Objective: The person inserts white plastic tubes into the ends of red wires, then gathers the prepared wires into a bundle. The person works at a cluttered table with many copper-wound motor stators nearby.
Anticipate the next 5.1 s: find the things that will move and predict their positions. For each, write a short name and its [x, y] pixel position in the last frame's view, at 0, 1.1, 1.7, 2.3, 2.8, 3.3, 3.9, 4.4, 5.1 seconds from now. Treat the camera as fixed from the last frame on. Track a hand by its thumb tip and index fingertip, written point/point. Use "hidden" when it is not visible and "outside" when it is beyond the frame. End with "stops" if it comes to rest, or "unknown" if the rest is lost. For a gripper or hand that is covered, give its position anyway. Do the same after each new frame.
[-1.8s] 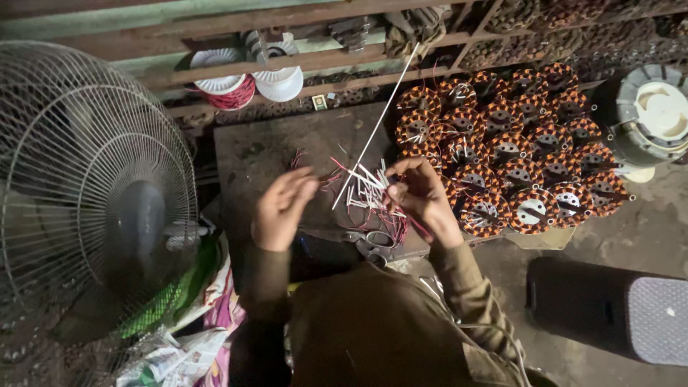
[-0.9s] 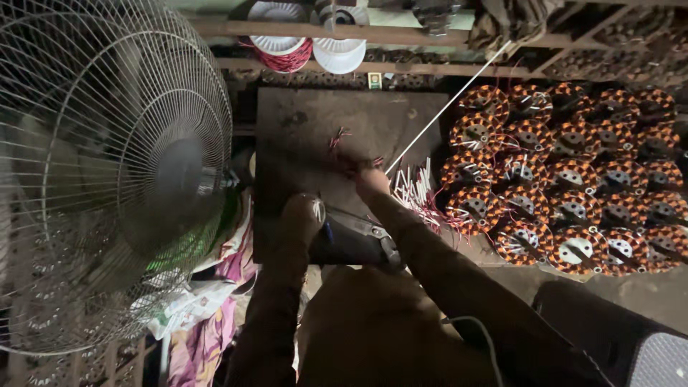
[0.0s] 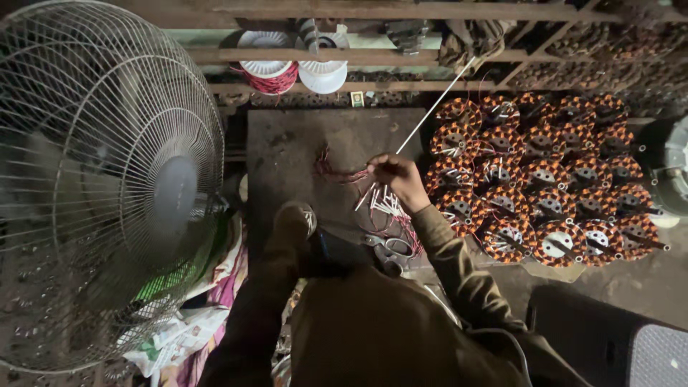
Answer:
red wire: [365, 183] [389, 239] [379, 230] [376, 222] [400, 216] [396, 220] [386, 221] [386, 222] [393, 223]
short white tube: hidden [358, 185] [338, 180] [368, 183] [391, 189] [381, 193] [369, 197] [368, 200] [372, 203]
short white tube: hidden hidden hidden hidden hidden hidden [305, 188] [319, 175] [322, 180]
left hand: [310, 210]/[304, 204] [367, 204]/[359, 180] [351, 197]/[346, 179] [312, 193]/[314, 183] [316, 205]/[314, 209] [313, 208]/[311, 208] [312, 196]/[308, 187] [335, 182]/[325, 170] [340, 184]/[330, 178]
right hand: [374, 170]/[371, 163] [384, 212]/[388, 212] [380, 218]/[383, 212] [384, 210]/[384, 196] [404, 209]/[412, 199] [397, 213]/[404, 200] [387, 215]/[395, 199] [387, 221]/[397, 208] [393, 222]/[407, 212]

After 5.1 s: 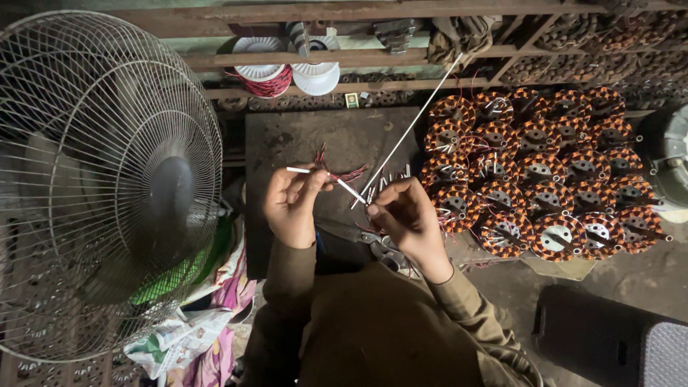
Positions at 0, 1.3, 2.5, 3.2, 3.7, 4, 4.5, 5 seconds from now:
red wire: [372, 211] [376, 212] [406, 208] hidden hidden hidden hidden hidden
short white tube: [351, 191] [355, 192] [394, 180] hidden hidden hidden hidden hidden
red wire: hidden hidden hidden hidden hidden hidden [356, 173] [378, 228]
left hand: [320, 174]/[311, 169] [317, 177]/[308, 169] [321, 195]/[316, 175] [300, 193]/[298, 188] [303, 187]/[300, 184] [300, 187]/[296, 186] [295, 206]/[297, 207] [368, 230]/[376, 233]
right hand: [372, 210]/[385, 199] [376, 211]/[389, 201] [402, 199]/[408, 188] [352, 196]/[355, 192] [340, 176]/[331, 164] [337, 170]/[325, 160] [362, 179]/[363, 175] [394, 233]/[380, 227]

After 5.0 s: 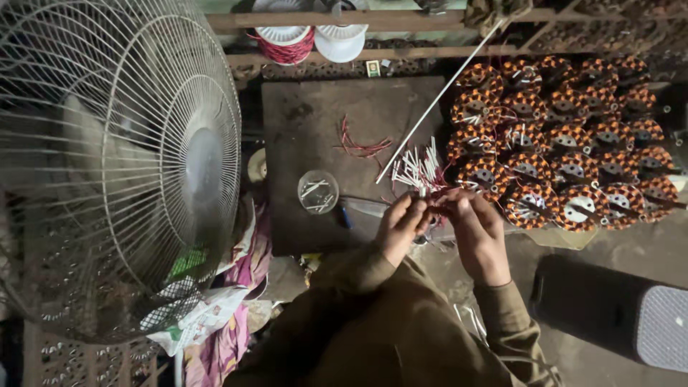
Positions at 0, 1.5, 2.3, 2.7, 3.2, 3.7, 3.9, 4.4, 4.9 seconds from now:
red wire: [446, 200] [593, 271] [608, 249] [603, 255] [603, 258] [602, 259] [601, 257] [598, 259] [607, 261]
pair of short white tubes: [421, 193] [586, 242] [592, 216] [591, 219] [584, 222] [588, 227] [585, 227] [591, 234] [578, 222]
left hand: [423, 202]/[430, 206] [589, 247]/[582, 211] [594, 221]/[586, 187] [595, 224]/[587, 189] [587, 226]/[579, 193] [590, 231]/[580, 197] [586, 229]/[577, 198] [590, 238]/[586, 208] [582, 228]/[568, 189]
right hand: [465, 204]/[448, 199] [593, 279]/[587, 280] [607, 259]/[611, 254] [607, 259]/[604, 255] [612, 263]/[606, 260] [602, 264]/[599, 261] [603, 263]/[595, 260] [597, 262]/[595, 261] [610, 267]/[631, 257]

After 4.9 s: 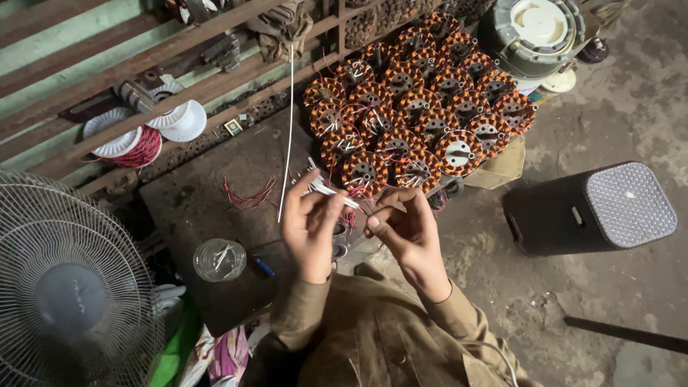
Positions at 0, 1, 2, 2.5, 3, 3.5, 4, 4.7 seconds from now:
red wire: [371, 216] [377, 239] [351, 235] [313, 191] hidden hidden hidden hidden
pair of short white tubes: [337, 196] [337, 209] [326, 221] [297, 190] hidden hidden hidden hidden
red wire: hidden hidden hidden hidden hidden [243, 186] [261, 194] [244, 183]
left hand: [338, 199]/[316, 173] [342, 214]/[305, 175] [327, 223]/[286, 191] [213, 241]/[207, 236] [233, 250]/[231, 245] [236, 252]/[235, 247] [235, 251]/[235, 247] [223, 247]/[221, 243]
right hand: [371, 220]/[384, 203] [372, 234]/[373, 217] [353, 238]/[357, 220] [295, 211]/[296, 190] [227, 204]/[221, 195] [240, 183]/[238, 177] [261, 187]/[263, 197] [242, 183]/[235, 176]

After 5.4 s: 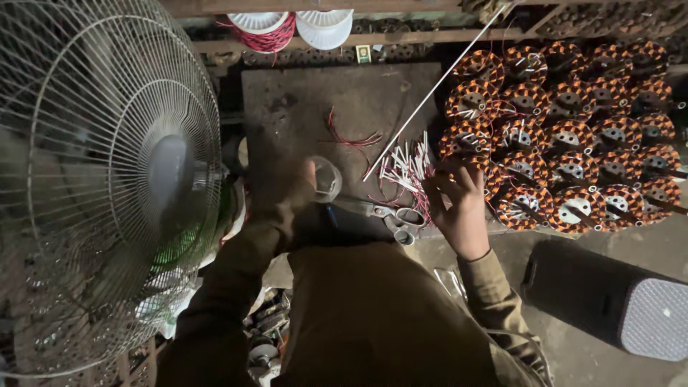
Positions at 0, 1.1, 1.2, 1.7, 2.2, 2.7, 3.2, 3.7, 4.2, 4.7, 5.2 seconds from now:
red wire: [435, 177] [407, 165] [408, 167] [382, 200] [424, 222] [451, 234] [465, 237] [484, 248] [528, 277] [469, 214] hidden
pair of short white tubes: hidden [364, 229] [362, 223] [357, 162] [397, 185] [425, 196] [444, 207] [455, 205] [465, 217] [446, 182] hidden
left hand: [319, 176]/[316, 167] [361, 247]/[370, 218] [361, 237]/[371, 209] [362, 173]/[349, 137] [404, 193]/[388, 154] [432, 203]/[418, 164] [450, 217]/[435, 177] [459, 213]/[434, 163] [475, 230]/[456, 178] [368, 181]/[360, 154] [334, 169]/[333, 161]
right hand: [429, 185]/[429, 180] [409, 177]/[408, 166] [411, 173]/[406, 171] [387, 207]/[391, 200] [427, 232]/[432, 228] [457, 247]/[458, 242] [466, 243]/[475, 239] [485, 238]/[495, 226] [492, 238]/[486, 221] [466, 201]/[471, 186] [368, 158]/[375, 151]

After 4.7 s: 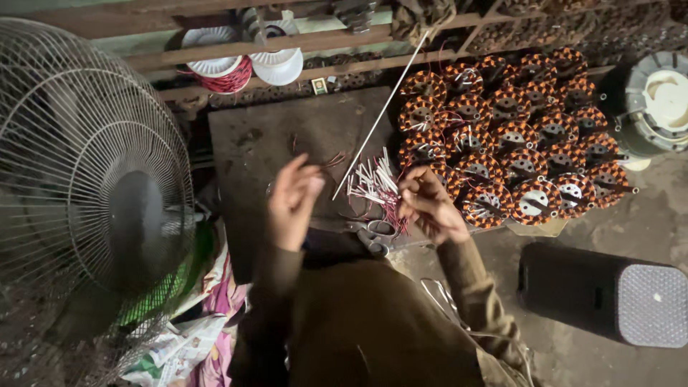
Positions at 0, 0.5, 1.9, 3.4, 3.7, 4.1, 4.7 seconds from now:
clear plastic cup: [285, 196] [285, 196] [282, 202] [297, 210] [297, 199] [301, 197] [311, 193]
red wire: hidden hidden [363, 175] [443, 212] [433, 228] [413, 212] [419, 195]
pair of short white tubes: hidden hidden hidden hidden hidden [325, 184] [389, 170]
left hand: [314, 186]/[304, 163] [298, 189]/[297, 182] [298, 210]/[297, 210] [304, 206]/[304, 200] [290, 206]/[289, 199] [328, 187]/[316, 157] [388, 169]/[378, 148]
right hand: [408, 195]/[411, 182] [327, 174]/[334, 168] [356, 177]/[357, 176] [446, 215]/[441, 221] [429, 214]/[426, 223] [418, 205]/[415, 205] [417, 195]/[423, 193]

